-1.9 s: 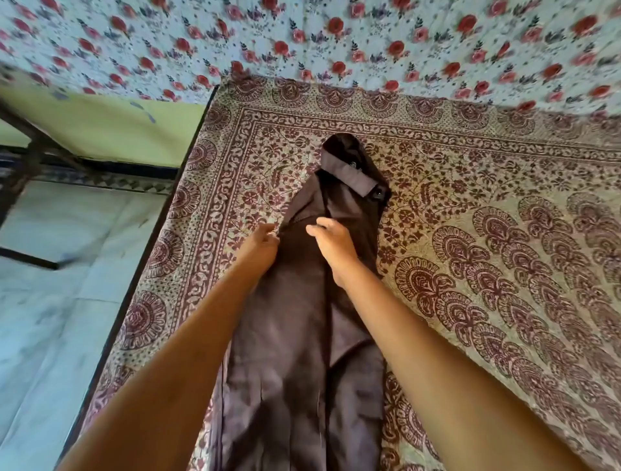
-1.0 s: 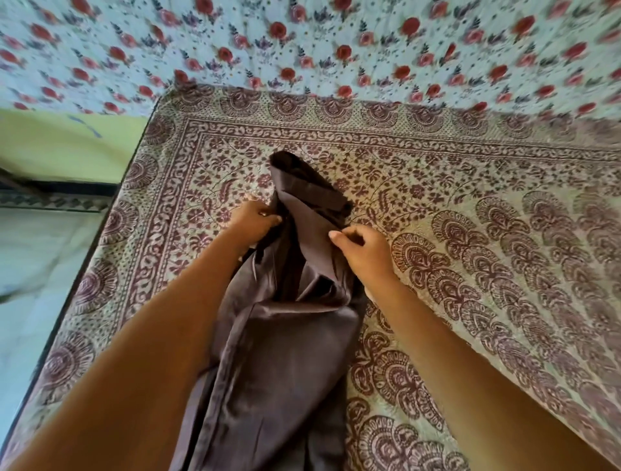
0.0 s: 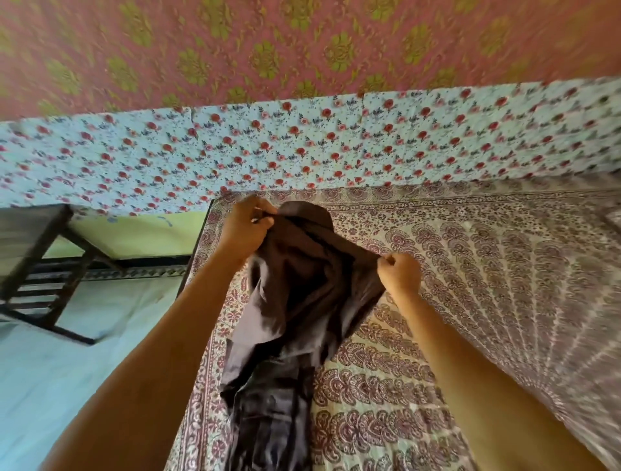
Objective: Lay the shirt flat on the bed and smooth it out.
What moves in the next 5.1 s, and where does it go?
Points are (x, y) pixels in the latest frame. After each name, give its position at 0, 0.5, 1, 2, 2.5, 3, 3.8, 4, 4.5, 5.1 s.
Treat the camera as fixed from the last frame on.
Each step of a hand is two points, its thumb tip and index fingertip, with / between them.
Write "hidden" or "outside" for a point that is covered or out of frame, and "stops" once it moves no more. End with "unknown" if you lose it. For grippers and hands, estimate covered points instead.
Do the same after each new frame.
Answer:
dark brown long-sleeved shirt: (291, 325) (549, 461) (506, 340) (407, 320) (402, 317) (412, 323) (428, 334) (429, 337) (426, 342) (427, 353)
left hand: (270, 220)/(275, 212) (357, 120)/(407, 95) (380, 207)/(367, 153) (334, 241)/(343, 242) (363, 264)/(359, 252) (370, 296)/(364, 290) (342, 365)/(335, 363) (372, 378)/(366, 384) (364, 396)/(346, 388) outside
right hand: (383, 258)/(381, 270) outside (619, 185)/(598, 192) (472, 257)/(464, 254) (438, 270)/(444, 260) (452, 314)/(465, 304) (529, 402)/(535, 414) (519, 416)/(531, 419) (549, 459)/(552, 462) (563, 467)/(584, 466)

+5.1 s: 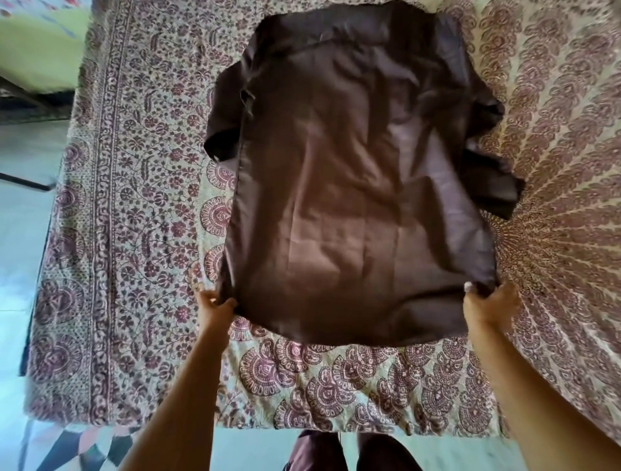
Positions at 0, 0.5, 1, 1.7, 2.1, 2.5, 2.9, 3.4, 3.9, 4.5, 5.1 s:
dark brown long-sleeved shirt: (354, 175) (351, 176) (351, 184) (352, 189) (350, 187) (349, 189) (348, 198) (349, 199) (347, 207) stops
left hand: (232, 305)/(221, 297) (229, 305)/(222, 283) (301, 357)/(315, 333) (305, 280)/(303, 272) (293, 285)/(299, 265) (321, 349)/(329, 346) (335, 355)/(339, 359) (247, 316)/(255, 306) (228, 301)/(222, 304) (268, 328)/(257, 339) (297, 371)/(310, 355)
right hand: (476, 286)/(500, 285) (483, 323)/(482, 302) (386, 364)/(378, 342) (369, 313)/(379, 312) (400, 295)/(389, 288) (367, 360)/(367, 346) (372, 338)/(373, 337) (364, 358)/(366, 351) (338, 364)/(340, 352) (335, 360)/(334, 346) (368, 381)/(363, 354)

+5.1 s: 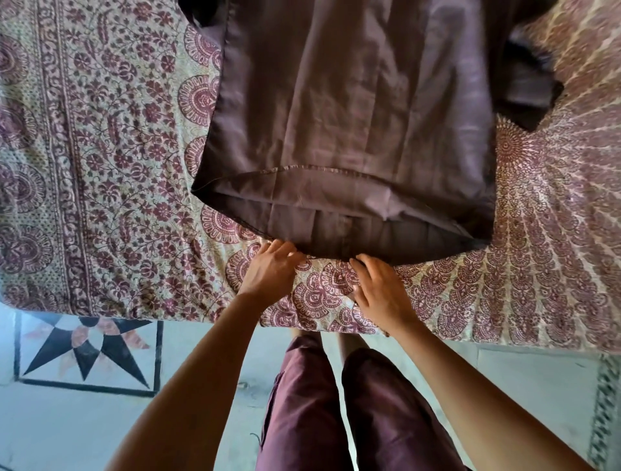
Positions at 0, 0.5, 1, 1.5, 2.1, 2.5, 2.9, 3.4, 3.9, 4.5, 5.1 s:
dark brown long-sleeved shirt: (359, 97) (362, 88) (366, 86) (360, 85) (362, 87) (364, 72) (363, 55) (365, 52) (371, 51) (374, 51) (368, 25)
left hand: (286, 275)/(301, 261) (330, 244)/(329, 245) (262, 206)/(265, 190) (259, 215)/(262, 208) (256, 205)/(226, 180) (262, 178)/(237, 154) (235, 87)/(221, 84) (213, 64)/(207, 77) (228, 4)/(218, 22) outside outside
right hand: (357, 287)/(355, 263) (392, 271)/(391, 258) (418, 242)/(415, 229) (406, 254)/(404, 239) (435, 249)/(466, 237) (447, 220)/(483, 217) (496, 132)/(507, 138) (508, 125)/(530, 135) (530, 46)/(535, 59) outside outside

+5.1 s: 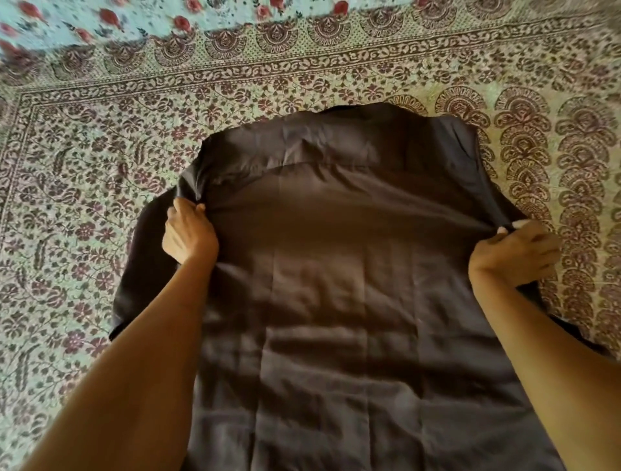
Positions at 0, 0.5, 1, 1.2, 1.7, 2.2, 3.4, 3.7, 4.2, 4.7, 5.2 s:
dark brown long-sleeved shirt: (340, 311) (335, 286) (330, 278) (330, 277) (332, 272) (332, 273) (338, 301) (352, 316) (348, 354) (356, 365) (354, 360)
left hand: (196, 204)/(187, 208) (223, 142)/(207, 136) (240, 124)/(245, 105) (296, 114)/(297, 114) (281, 128)/(289, 121) (269, 111)/(266, 101) (240, 207)/(226, 183) (310, 283)/(305, 251) (307, 373)/(296, 330) (209, 416)/(185, 379) outside/(198, 460)
right hand: (509, 231)/(532, 229) (458, 139)/(486, 134) (434, 120)/(439, 94) (373, 103)/(389, 116) (390, 117)/(398, 99) (412, 110)/(424, 96) (431, 216)/(457, 191) (381, 308)/(389, 272) (379, 410)/(390, 362) (482, 461)/(503, 423) outside/(461, 454)

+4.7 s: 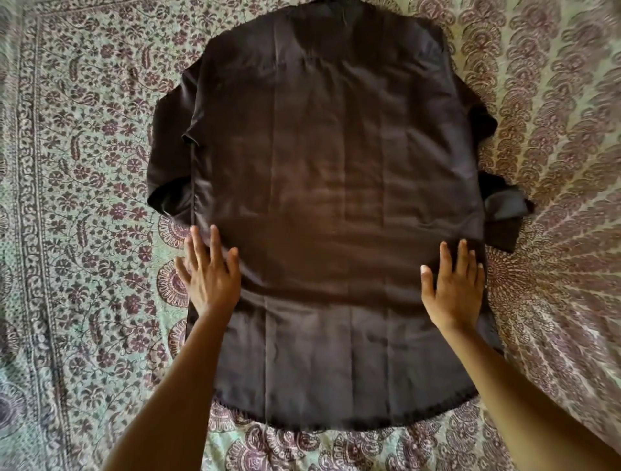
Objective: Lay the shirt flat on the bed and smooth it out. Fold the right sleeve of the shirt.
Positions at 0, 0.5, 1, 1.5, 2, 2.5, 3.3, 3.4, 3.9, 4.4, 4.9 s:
dark brown long-sleeved shirt: (340, 214) (338, 216) (336, 222) (333, 217) (341, 199) (365, 187) (356, 185) (359, 187) (355, 175) (359, 146) (344, 153)
left hand: (232, 248)/(211, 228) (254, 302)/(226, 286) (282, 345)/(257, 325) (344, 276)/(333, 252) (450, 180)/(446, 147) (443, 180)/(436, 144) (445, 187)/(441, 149) (447, 182)/(438, 151) (451, 54)/(458, 36) (423, 75)/(427, 39) (441, 39)/(444, 24)
right hand: (426, 266)/(445, 249) (407, 308)/(414, 272) (393, 364)/(384, 325) (449, 301)/(456, 272) (511, 191)/(520, 185) outside outside (614, 153)/(618, 140) (572, 109)/(567, 93) outside (541, 59)/(550, 59)

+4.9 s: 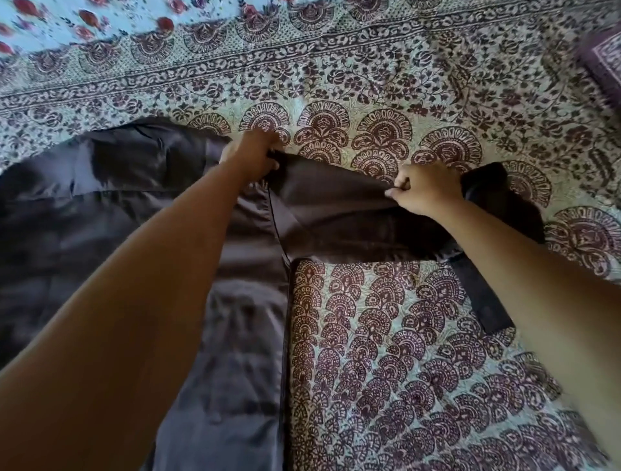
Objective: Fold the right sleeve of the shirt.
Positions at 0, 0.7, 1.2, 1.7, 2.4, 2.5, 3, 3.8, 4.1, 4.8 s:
dark brown long-sleeved shirt: (146, 301) (152, 308) (209, 297) (226, 295) (227, 282) (227, 282) (186, 278) (199, 269) (225, 265) (276, 255)
left hand: (272, 161)/(279, 143) (391, 244)/(382, 208) (433, 272)/(427, 234) (449, 277)/(440, 234) (437, 277)/(438, 274) (441, 277)/(440, 280) (342, 184)/(335, 159) (350, 196)/(335, 164) (444, 225)/(432, 190) (446, 227)/(433, 193)
right hand: (384, 187)/(398, 185) (469, 249)/(530, 219) outside outside (584, 256)/(606, 230) (585, 259)/(610, 232) (472, 217)/(488, 180) (525, 232)/(566, 210) (516, 253)/(530, 222) (583, 254)/(612, 225)

